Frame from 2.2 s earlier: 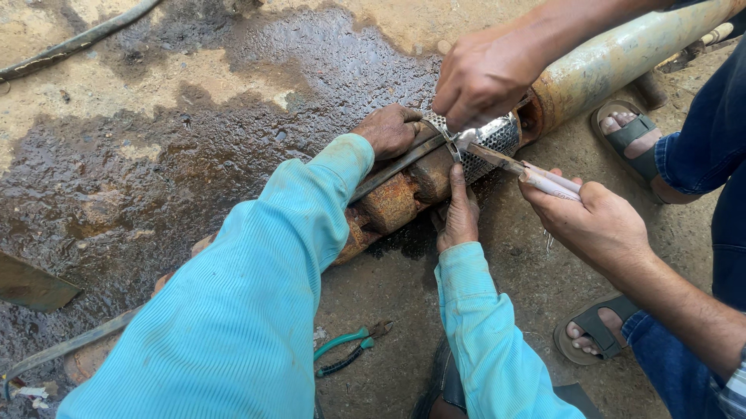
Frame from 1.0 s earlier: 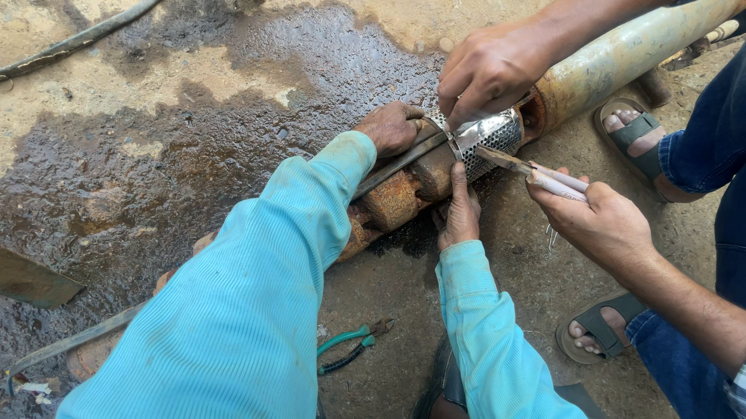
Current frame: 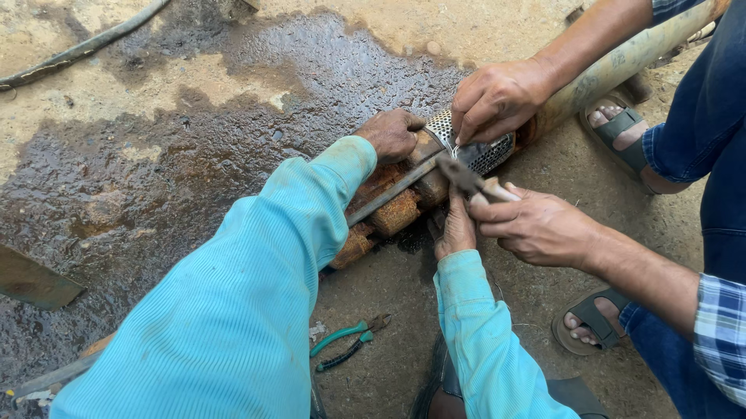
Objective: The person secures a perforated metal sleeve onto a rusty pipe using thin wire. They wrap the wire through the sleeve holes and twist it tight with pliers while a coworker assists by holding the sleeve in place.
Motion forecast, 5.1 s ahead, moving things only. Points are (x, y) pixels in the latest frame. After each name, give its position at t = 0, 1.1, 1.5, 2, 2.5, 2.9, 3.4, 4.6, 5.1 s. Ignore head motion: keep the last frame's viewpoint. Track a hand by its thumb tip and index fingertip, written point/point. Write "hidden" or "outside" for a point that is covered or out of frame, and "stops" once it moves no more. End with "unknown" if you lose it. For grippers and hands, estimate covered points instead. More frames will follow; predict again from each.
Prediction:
flat grey pump cable: (385, 194) (379, 168) (378, 178) (379, 176) (377, 180) (377, 179) (378, 180) (56, 353) (65, 347)
left hand: (409, 138)/(426, 123) (403, 135)/(410, 120) (397, 140)/(416, 124) (398, 141)/(415, 123) (402, 143)/(418, 126) (410, 145)/(417, 126) (408, 145)/(418, 124) (436, 136)/(436, 133) (449, 142)/(446, 133)
right hand: (516, 173)/(484, 190) (483, 224)/(446, 216) (490, 198)/(459, 198) (497, 212)/(469, 203) (623, 282)/(597, 275) (622, 261)/(571, 258) (621, 245)/(579, 252) (597, 230)/(566, 232) (593, 242)/(562, 242)

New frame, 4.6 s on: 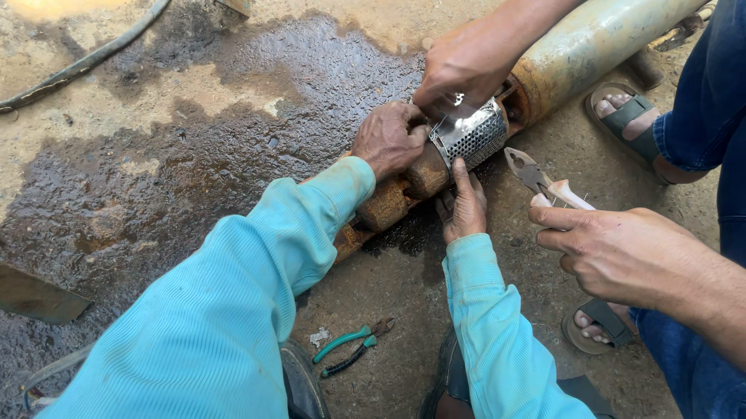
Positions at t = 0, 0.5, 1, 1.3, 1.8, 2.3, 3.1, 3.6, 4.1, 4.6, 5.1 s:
flat grey pump cable: (58, 365) (66, 359) (66, 358) (68, 359) (70, 356) (69, 356) (76, 358) (52, 379) (372, 182) (316, 234) (208, 305)
left hand: (422, 132)/(423, 129) (435, 137)/(432, 128) (435, 133)/(434, 125) (433, 132)/(436, 122) (429, 130)/(434, 124) (434, 134)/(437, 128) (423, 150)/(442, 135) (413, 147)/(431, 133) (398, 135)/(404, 117) (291, 225)/(281, 207) (172, 358)/(134, 338)
right hand: (594, 217)/(563, 221) (593, 230)/(562, 231) (580, 227)/(548, 228) (591, 225)/(559, 228) (589, 229)/(559, 233) (581, 230)/(554, 231) (570, 204)/(538, 208) (572, 207)/(576, 203) (496, 228)/(454, 191) (388, 186)/(393, 176) (319, 234)/(317, 185)

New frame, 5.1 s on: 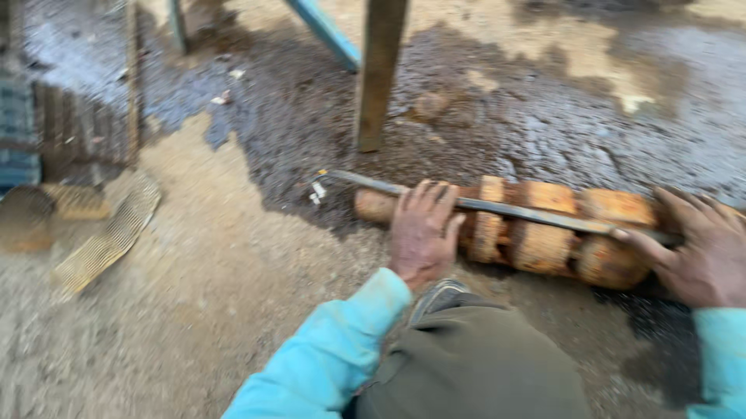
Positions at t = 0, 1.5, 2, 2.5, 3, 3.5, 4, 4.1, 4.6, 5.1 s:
flat grey pump cable: (501, 208) (491, 198) (503, 208) (524, 227) (530, 229) (543, 222) stops
left hand: (458, 219)/(452, 186) (281, 177)/(281, 171) (271, 167)/(271, 165) unknown
right hand: (615, 235)/(658, 196) (628, 224)/(648, 193) (611, 233)/(642, 194) (608, 250)/(653, 208) (606, 263)/(664, 209) (720, 207)/(745, 178) outside outside outside (595, 33)/(546, 18)

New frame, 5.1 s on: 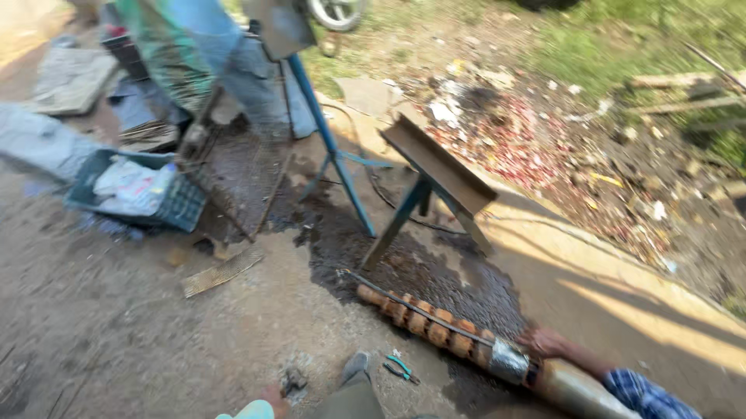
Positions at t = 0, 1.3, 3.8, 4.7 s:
left hand: (314, 402)/(310, 390) (282, 369)/(274, 369) (147, 207)/(142, 214) (73, 104)/(110, 125)
right hand: (490, 342)/(487, 328) (369, 293)/(375, 292) (223, 182)/(223, 185) outside

